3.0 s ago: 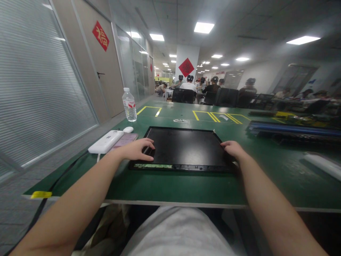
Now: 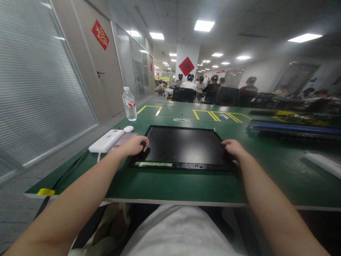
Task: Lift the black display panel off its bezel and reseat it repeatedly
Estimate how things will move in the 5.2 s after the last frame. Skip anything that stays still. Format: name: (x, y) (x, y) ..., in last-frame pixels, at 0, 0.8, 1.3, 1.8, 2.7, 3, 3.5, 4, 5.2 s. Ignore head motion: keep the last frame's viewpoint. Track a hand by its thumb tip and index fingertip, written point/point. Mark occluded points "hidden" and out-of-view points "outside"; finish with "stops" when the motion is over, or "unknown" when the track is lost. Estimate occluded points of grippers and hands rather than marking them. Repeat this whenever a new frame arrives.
black display panel: (184, 145) (184, 145) (185, 145) (183, 146) (183, 145) (183, 143) (182, 140) (181, 141) (183, 137)
right hand: (226, 149)/(220, 144) (226, 149)/(220, 144) (226, 149)/(220, 144) (226, 149)/(220, 145) (226, 148)/(221, 144) (225, 146)/(220, 145) (225, 146)/(219, 145) (224, 146)/(218, 143) (220, 142)/(219, 142)

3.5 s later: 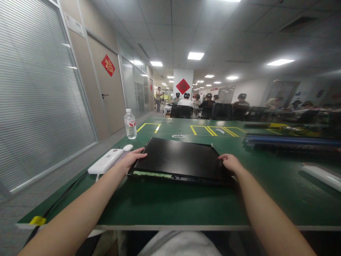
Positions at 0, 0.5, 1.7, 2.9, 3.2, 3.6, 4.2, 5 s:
black display panel: (181, 157) (180, 157) (181, 154) (216, 140) (226, 141) (237, 147) stops
left hand: (149, 156)/(147, 148) (149, 157)/(150, 149) (149, 152)/(151, 143) (152, 160)/(152, 152) (152, 165)/(152, 156) (152, 166)/(153, 159) (154, 167)/(153, 161) (153, 167)/(153, 163)
right hand: (224, 161)/(218, 160) (224, 162)/(218, 158) (219, 157)/(218, 156) (246, 145)/(245, 144) (252, 145)/(251, 146) (258, 149)/(261, 149) (253, 153)/(257, 150) (247, 156)/(250, 153)

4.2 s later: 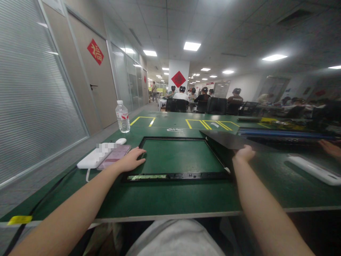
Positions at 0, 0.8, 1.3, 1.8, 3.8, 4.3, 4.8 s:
black display panel: (230, 142) (229, 142) (228, 142) (228, 142) (182, 140) (176, 144) (173, 146)
left hand: (149, 160)/(148, 155) (148, 161)/(148, 157) (146, 160)/(148, 155) (138, 159)/(147, 153) (142, 145)/(143, 140) (140, 145)/(140, 139) (139, 146)/(140, 140)
right hand: (244, 146)/(248, 143) (238, 149)/(241, 146) unknown

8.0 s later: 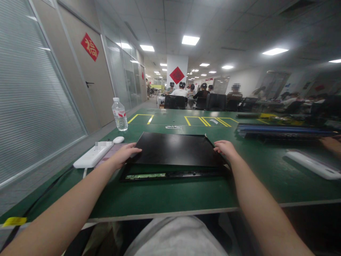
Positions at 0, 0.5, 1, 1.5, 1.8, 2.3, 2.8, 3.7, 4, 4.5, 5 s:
left hand: (143, 150)/(143, 146) (145, 152)/(144, 147) (146, 153)/(142, 147) (146, 153)/(143, 148) (147, 153)/(143, 148) (146, 153)/(144, 148) (146, 153)/(143, 147) (142, 149)/(141, 145) (142, 148)/(142, 144) (142, 152)/(140, 152) (141, 153)/(139, 155)

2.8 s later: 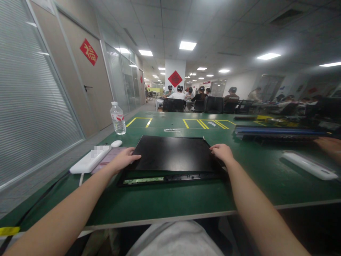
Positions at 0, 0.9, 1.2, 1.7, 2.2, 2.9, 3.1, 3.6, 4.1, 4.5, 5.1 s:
left hand: (145, 157)/(142, 151) (141, 153)/(139, 149) (141, 151)/(140, 148) (140, 156)/(139, 156) (139, 157)/(137, 159) (141, 152)/(140, 149) (139, 150)/(141, 145) (138, 154)/(141, 146) (139, 154)/(139, 148) stops

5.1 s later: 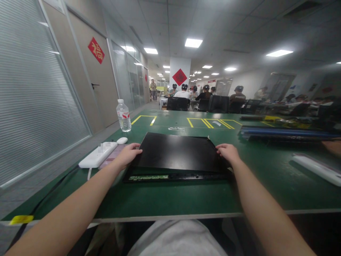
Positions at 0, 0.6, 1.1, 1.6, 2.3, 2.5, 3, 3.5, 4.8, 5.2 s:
left hand: (144, 151)/(144, 148) (143, 155)/(143, 153) (143, 157)/(141, 158) (143, 156)/(140, 159) (136, 155)/(143, 156) (138, 154)/(143, 155) (149, 162)/(149, 153) (150, 164)/(152, 155) (145, 173)/(156, 158) (144, 172)/(156, 159)
right hand: (220, 151)/(216, 149) (220, 151)/(216, 149) (221, 151)/(216, 149) (220, 151)/(216, 149) (220, 151)/(216, 148) (220, 151)/(216, 149) (220, 151)/(216, 148) (220, 152)/(216, 149) (213, 155)/(213, 148) (212, 155)/(212, 149)

